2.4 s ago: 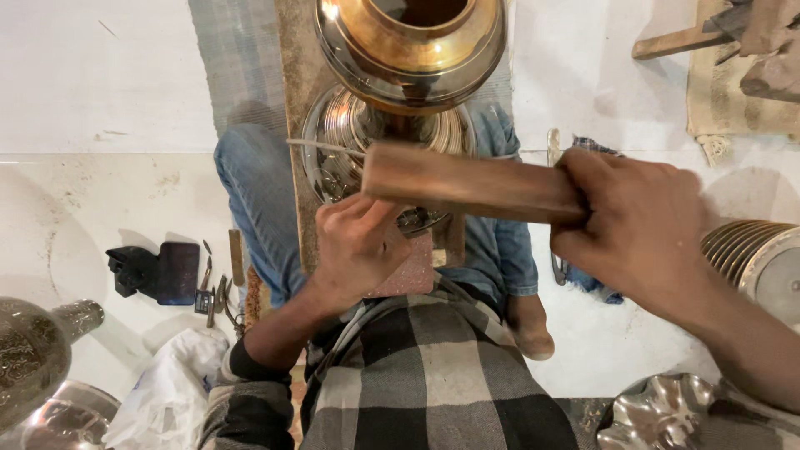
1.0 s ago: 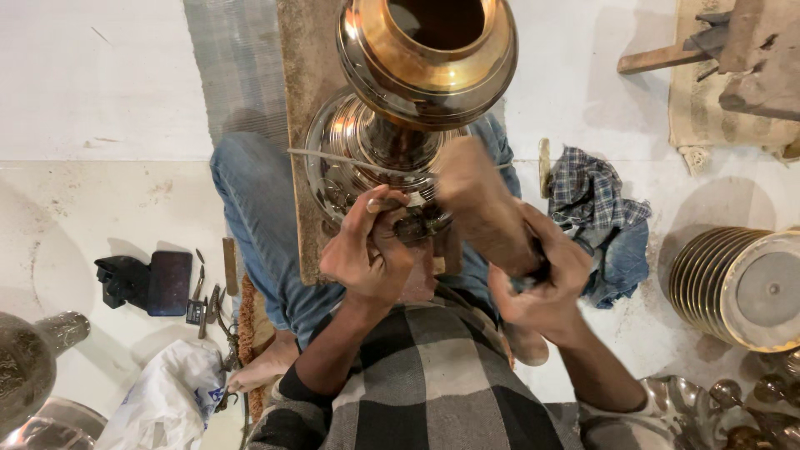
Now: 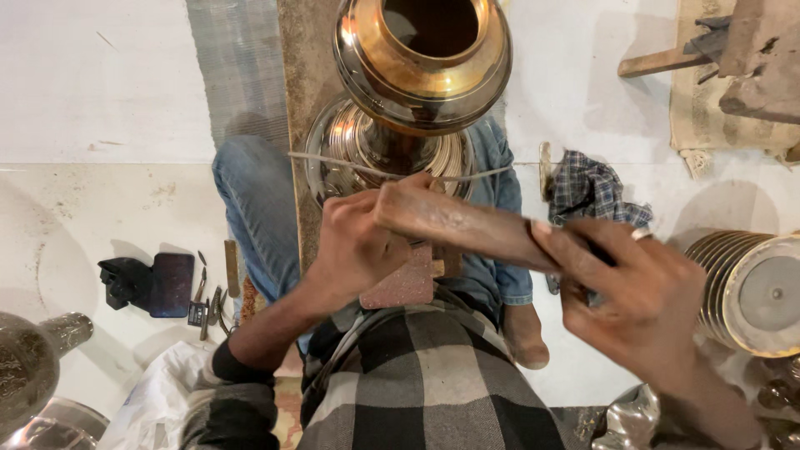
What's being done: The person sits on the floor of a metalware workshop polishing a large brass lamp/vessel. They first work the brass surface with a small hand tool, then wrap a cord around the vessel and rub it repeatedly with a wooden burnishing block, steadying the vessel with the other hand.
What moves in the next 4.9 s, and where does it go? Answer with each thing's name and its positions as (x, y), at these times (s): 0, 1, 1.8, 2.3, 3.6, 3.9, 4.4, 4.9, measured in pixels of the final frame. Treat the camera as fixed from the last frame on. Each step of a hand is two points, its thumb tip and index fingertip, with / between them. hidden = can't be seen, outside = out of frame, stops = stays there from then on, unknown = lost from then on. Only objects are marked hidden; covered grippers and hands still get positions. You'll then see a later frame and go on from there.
wooden mallet block: (481, 231) (560, 243) (431, 172) (411, 214) (427, 185) (523, 234) (474, 212) (360, 175)
small metal chisel: hidden (456, 203) hidden hidden hidden (441, 192) hidden hidden
left hand: (400, 217)/(421, 185) (398, 207)/(449, 185) (383, 229)/(388, 202) (382, 235)/(378, 210) (381, 213)/(391, 204) (404, 213)/(434, 176) (390, 214)/(407, 181) (365, 217)/(375, 197)
right hand: (569, 268)/(553, 222) (543, 294)/(571, 247) (545, 238)/(506, 179) (534, 236)/(450, 191) (546, 227)/(479, 170) (534, 288)/(559, 232) (565, 266)/(559, 219) (520, 241)/(434, 158)

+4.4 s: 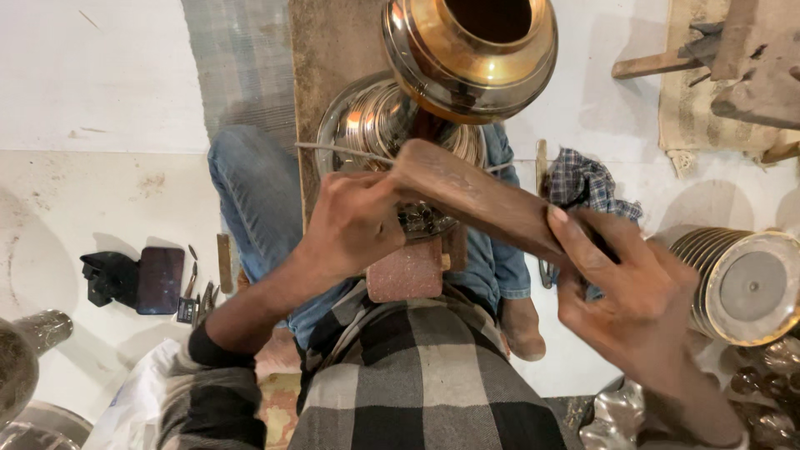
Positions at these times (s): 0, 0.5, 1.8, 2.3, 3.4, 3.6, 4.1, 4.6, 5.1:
wooden mallet block: (488, 206) (389, 165) (426, 156) (414, 158) (526, 236) (538, 242) (564, 225) (484, 152) (422, 137)
small metal chisel: hidden hidden (323, 171) (380, 181) (449, 172) (461, 192) (463, 191) (418, 172) (391, 168)
large brass vessel: (438, 106) (440, 101) (418, 201) (407, 134) (408, 144) stops
left hand: (400, 207)/(422, 174) (377, 210)/(389, 190) (350, 182)/(324, 159) (377, 184)/(360, 163) (403, 174)/(448, 155) (407, 176)/(473, 172) (415, 181)/(468, 175) (389, 182)/(419, 159) (373, 185)/(378, 146)
right hand: (576, 260)/(576, 213) (546, 234)/(471, 148) (537, 213)/(493, 138) (521, 205)/(466, 129) (523, 285)/(553, 241) (520, 293)/(546, 258) (550, 269)/(571, 246) (571, 224)/(553, 170) (559, 209)/(494, 121)

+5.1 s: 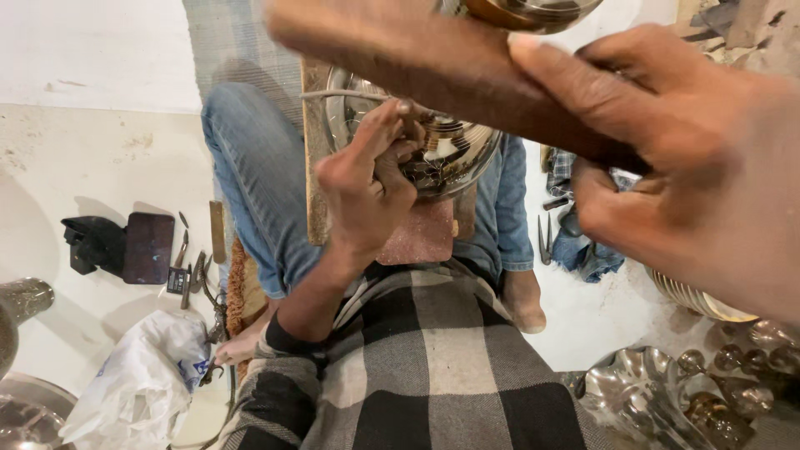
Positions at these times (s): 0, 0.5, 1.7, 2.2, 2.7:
wooden mallet block: (450, 72) (594, 97) (560, 260) (501, 246) (548, 279)
small metal chisel: (406, 119) (377, 88) (477, 198) (461, 206) (461, 202)
left hand: (385, 138)/(394, 93) (399, 120)/(403, 87) (459, 170)/(482, 190) (446, 172)/(468, 195) (441, 162)/(462, 187)
right hand: (593, 156)/(534, 50) (559, 172)/(563, 94) (497, 206)/(515, 213) (503, 203)/(521, 214) (505, 208)/(524, 215)

